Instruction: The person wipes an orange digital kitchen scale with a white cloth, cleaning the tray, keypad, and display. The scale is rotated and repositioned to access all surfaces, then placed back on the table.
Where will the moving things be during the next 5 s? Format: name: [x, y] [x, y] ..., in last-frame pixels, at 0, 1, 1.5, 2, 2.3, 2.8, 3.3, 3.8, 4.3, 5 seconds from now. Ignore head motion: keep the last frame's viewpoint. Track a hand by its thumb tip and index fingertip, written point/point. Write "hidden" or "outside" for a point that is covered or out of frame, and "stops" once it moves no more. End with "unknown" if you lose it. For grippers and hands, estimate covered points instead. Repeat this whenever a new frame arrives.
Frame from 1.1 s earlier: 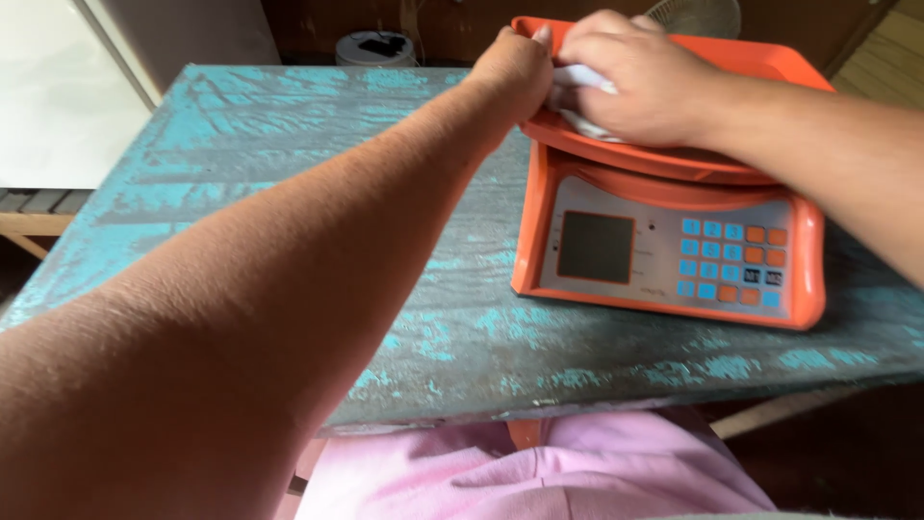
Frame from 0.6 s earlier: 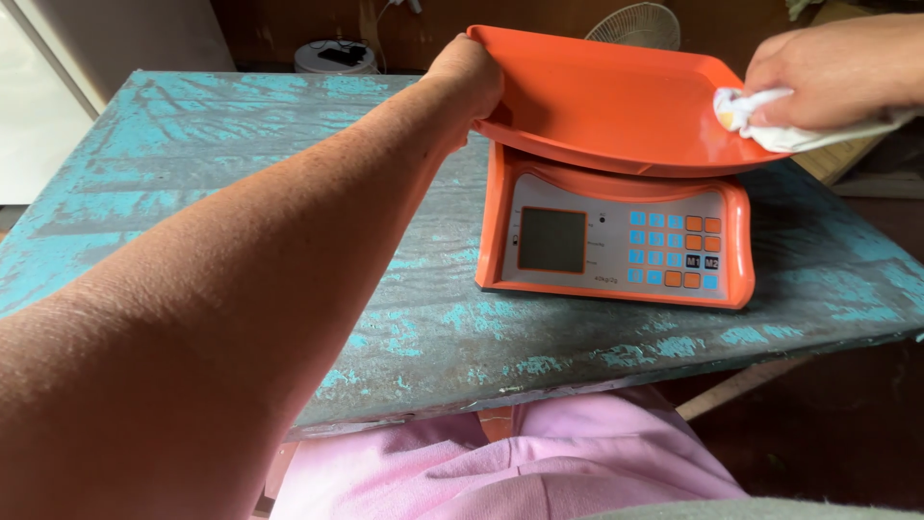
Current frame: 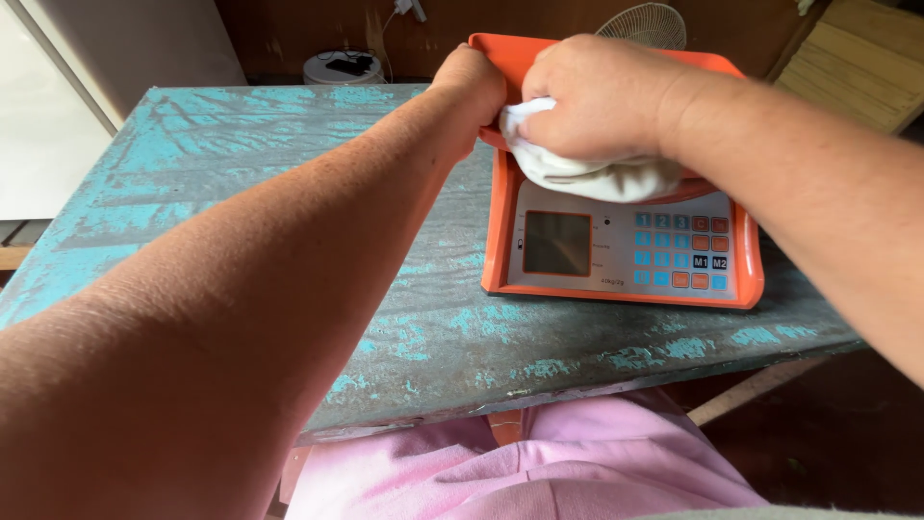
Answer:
white cloth: [577, 162] [520, 100] [644, 78] [634, 114] [627, 70] [614, 122] [546, 74] [678, 98] [528, 110] [540, 102]
left hand: [511, 91]/[504, 98] [489, 83]/[496, 80] [483, 90]/[485, 86] [484, 93]/[484, 86] [486, 93]/[485, 84] [488, 96]/[486, 83] [494, 98]/[490, 81] [495, 97]/[489, 77] [496, 98]/[490, 73] [502, 98]/[493, 70]
right hand: [539, 139]/[562, 135] [522, 110]/[515, 95] [639, 82]/[639, 68] [644, 125]/[625, 101] [630, 83]/[631, 82] [636, 132]/[613, 111] [554, 84]/[545, 64] [668, 102]/[658, 80] [542, 119]/[526, 100] [557, 107]/[544, 85]

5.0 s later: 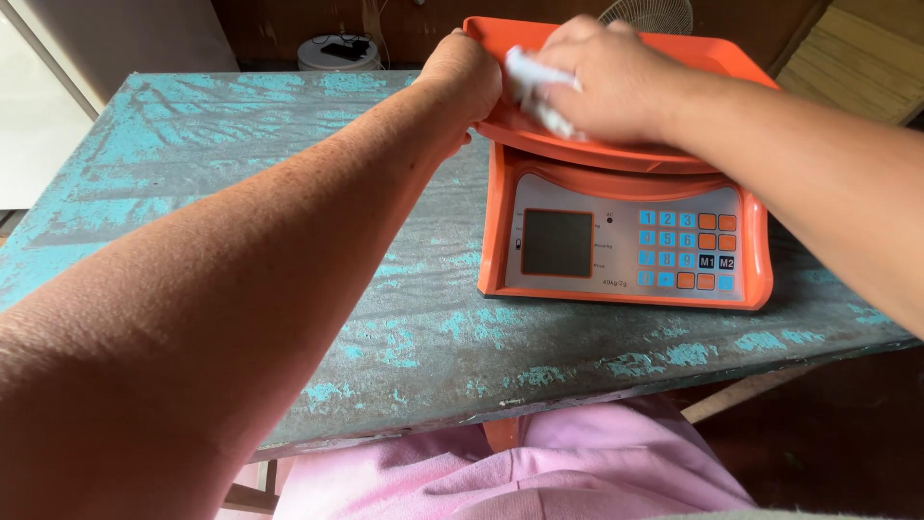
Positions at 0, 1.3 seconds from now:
white cloth: [537, 90] [631, 62]
left hand: [497, 85]/[489, 55] [514, 86]/[510, 34]
right hand: [555, 95]/[542, 72] [633, 67]/[627, 57]

